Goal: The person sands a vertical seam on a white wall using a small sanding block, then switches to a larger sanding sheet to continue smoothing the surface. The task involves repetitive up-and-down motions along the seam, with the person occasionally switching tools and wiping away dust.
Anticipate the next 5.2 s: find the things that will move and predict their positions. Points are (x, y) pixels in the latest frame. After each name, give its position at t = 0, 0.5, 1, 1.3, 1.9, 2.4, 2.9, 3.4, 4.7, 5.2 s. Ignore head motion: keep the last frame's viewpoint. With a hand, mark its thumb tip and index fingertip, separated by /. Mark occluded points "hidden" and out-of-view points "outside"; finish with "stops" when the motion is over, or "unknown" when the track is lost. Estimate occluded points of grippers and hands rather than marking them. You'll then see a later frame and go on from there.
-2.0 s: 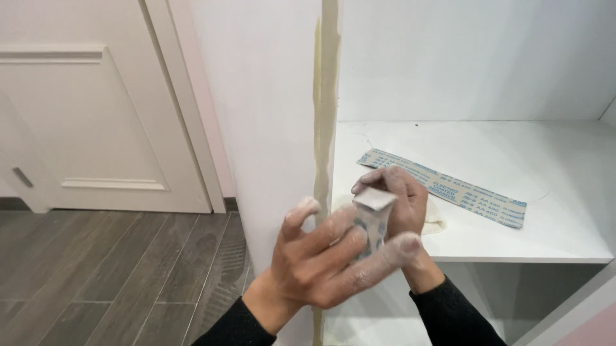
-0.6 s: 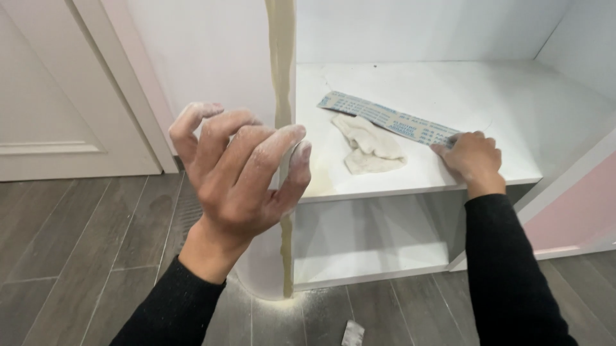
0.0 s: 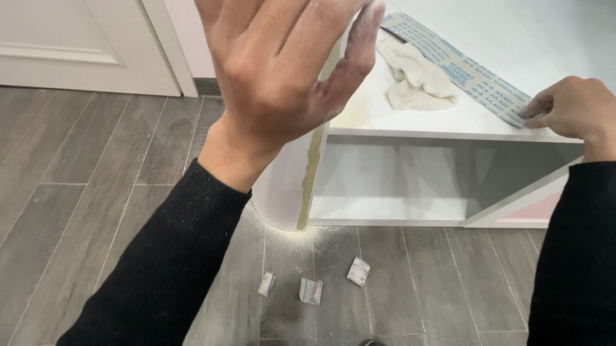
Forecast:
large red sandpaper sheet with blue-printed back: (460, 70) (507, 59) (535, 104) (436, 128) (367, 127) (378, 144) (378, 148) (405, 155) (377, 163) (336, 171)
small red sandpaper piece with blue-printed back: hidden hidden hidden hidden hidden hidden hidden hidden (234, 184) (108, 179)
right hand: (524, 125)/(526, 119) (603, 26)/(588, 51) (546, 75)/(518, 41) (394, 52)/(392, 15) (372, 70)/(368, 101) (357, 77)/(365, 104) (367, 84)/(377, 108) (326, 77)/(377, 99) (264, 150)/(281, 164) (322, 107)/(348, 144)

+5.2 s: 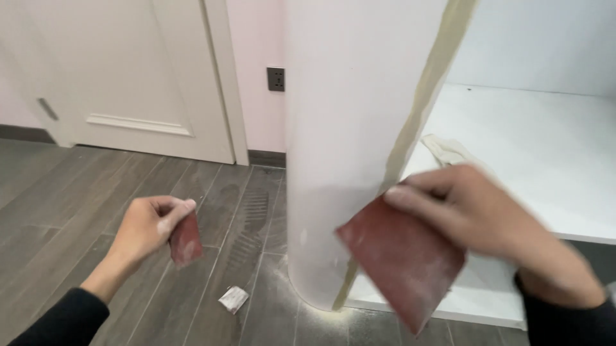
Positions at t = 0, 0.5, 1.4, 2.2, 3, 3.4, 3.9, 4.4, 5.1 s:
large red sandpaper sheet with blue-printed back: (404, 255) outside (533, 163) stops
small red sandpaper piece with blue-printed back: (186, 237) (352, 312) (394, 242) (350, 235) (381, 256) (377, 266) (376, 244) (393, 236) (386, 233)
left hand: (193, 205)/(193, 220) (367, 289)/(354, 302) (375, 273)/(372, 231) (340, 238)/(332, 223) (351, 267)/(358, 245) (356, 274)/(358, 270) (355, 243)/(355, 240) (363, 243)/(365, 225) (333, 227)/(354, 204)
right hand: (391, 196)/(413, 230) outside/(613, 120) (396, 233)/(395, 235) (370, 229)/(354, 230) (368, 254)/(358, 260) (362, 265)/(360, 271) (363, 244)/(359, 242) (379, 233)/(379, 225) (377, 229)/(383, 228)

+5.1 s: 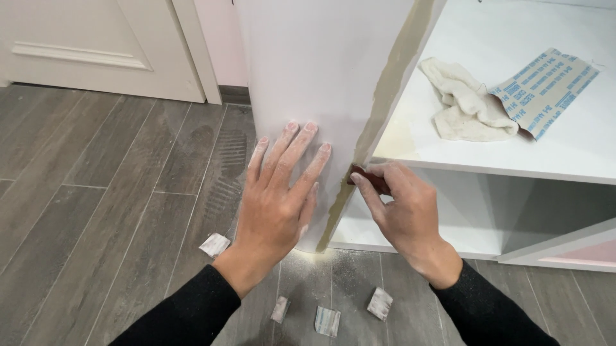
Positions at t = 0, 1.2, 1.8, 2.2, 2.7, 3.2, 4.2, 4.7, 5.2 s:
small red sandpaper piece with blue-printed back: (368, 180) (367, 177) (355, 184) (364, 169) (363, 180) (373, 171) (376, 177) (361, 184) (368, 183)
left hand: (304, 175)/(328, 147) (314, 182)/(331, 149) (312, 188)/(330, 148) (311, 191)/(330, 149) (310, 188)/(329, 148) (309, 191)/(330, 149) (310, 192)/(329, 149) stops
right hand: (357, 175)/(364, 174) (349, 178)/(357, 177) (346, 181)/(353, 180) (348, 179)/(354, 175) (349, 180)/(350, 177) (360, 169)/(361, 163) (361, 169)/(372, 170) (349, 175)/(358, 169) (357, 174)/(368, 168)

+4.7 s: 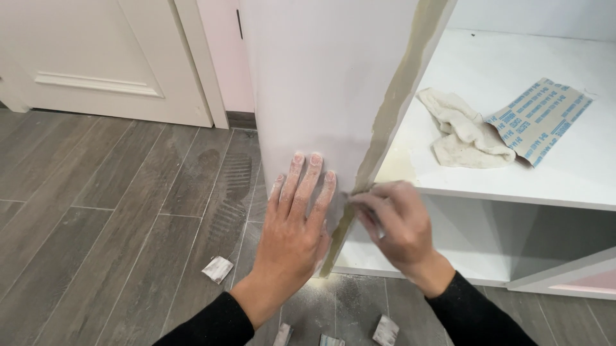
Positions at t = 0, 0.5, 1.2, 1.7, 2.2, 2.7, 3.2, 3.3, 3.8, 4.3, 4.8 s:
small red sandpaper piece with blue-printed back: (364, 210) (371, 208) (356, 221) (358, 219) (372, 200) (381, 195) (381, 194) (361, 213) (358, 212) (377, 193) (378, 185)
left hand: (317, 219)/(332, 174) (318, 219)/(332, 174) (319, 219)/(332, 175) (315, 216)/(332, 175) (303, 213)/(332, 176) (309, 216)/(332, 175) (313, 217)/(331, 174) (313, 214)/(332, 174) (316, 219)/(332, 175) (284, 208)/(332, 174) (282, 211)/(330, 173)
right hand: (353, 200)/(361, 195) (360, 199)/(370, 194) (346, 212)/(355, 208) (349, 207)/(359, 205) (354, 198)/(364, 195) (359, 195)/(370, 190) (355, 193)/(367, 190) (348, 199)/(357, 198) (347, 198)/(358, 200) (357, 188)/(366, 189) (354, 186)/(368, 184)

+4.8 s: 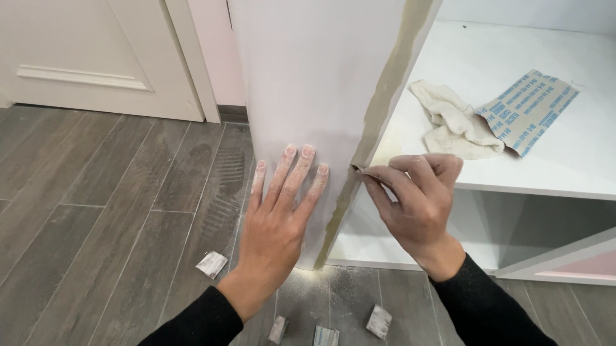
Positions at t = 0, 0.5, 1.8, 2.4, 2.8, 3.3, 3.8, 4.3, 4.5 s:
small red sandpaper piece with blue-printed back: (372, 180) (366, 187) (348, 202) (369, 190) (346, 209) (388, 186) (371, 186) (358, 202) (370, 180)
left hand: (276, 206)/(323, 168) (280, 205)/(324, 170) (283, 209)/(324, 169) (292, 209)/(324, 170) stops
right hand: (348, 181)/(361, 179) (351, 182)/(361, 181) (341, 194)/(351, 191) (354, 184)/(363, 185) (337, 203)/(345, 199) (368, 174)/(379, 172) (356, 191)/(362, 185) (346, 199)/(356, 202) (354, 187)/(366, 184)

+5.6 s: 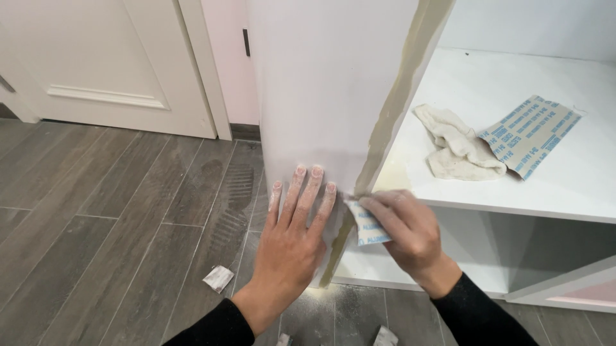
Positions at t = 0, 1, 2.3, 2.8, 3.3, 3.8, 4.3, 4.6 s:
small red sandpaper piece with blue-printed back: (368, 220) (351, 236) (374, 210) (351, 235) (346, 244) (368, 222) (352, 236) (353, 237)
right hand: (363, 217)/(362, 202) (353, 218)/(353, 210) (358, 210)/(365, 196) (353, 220)/(359, 211) (350, 225)/(351, 220) (354, 221)/(362, 209) (352, 224)/(359, 212) (351, 227)/(355, 216)

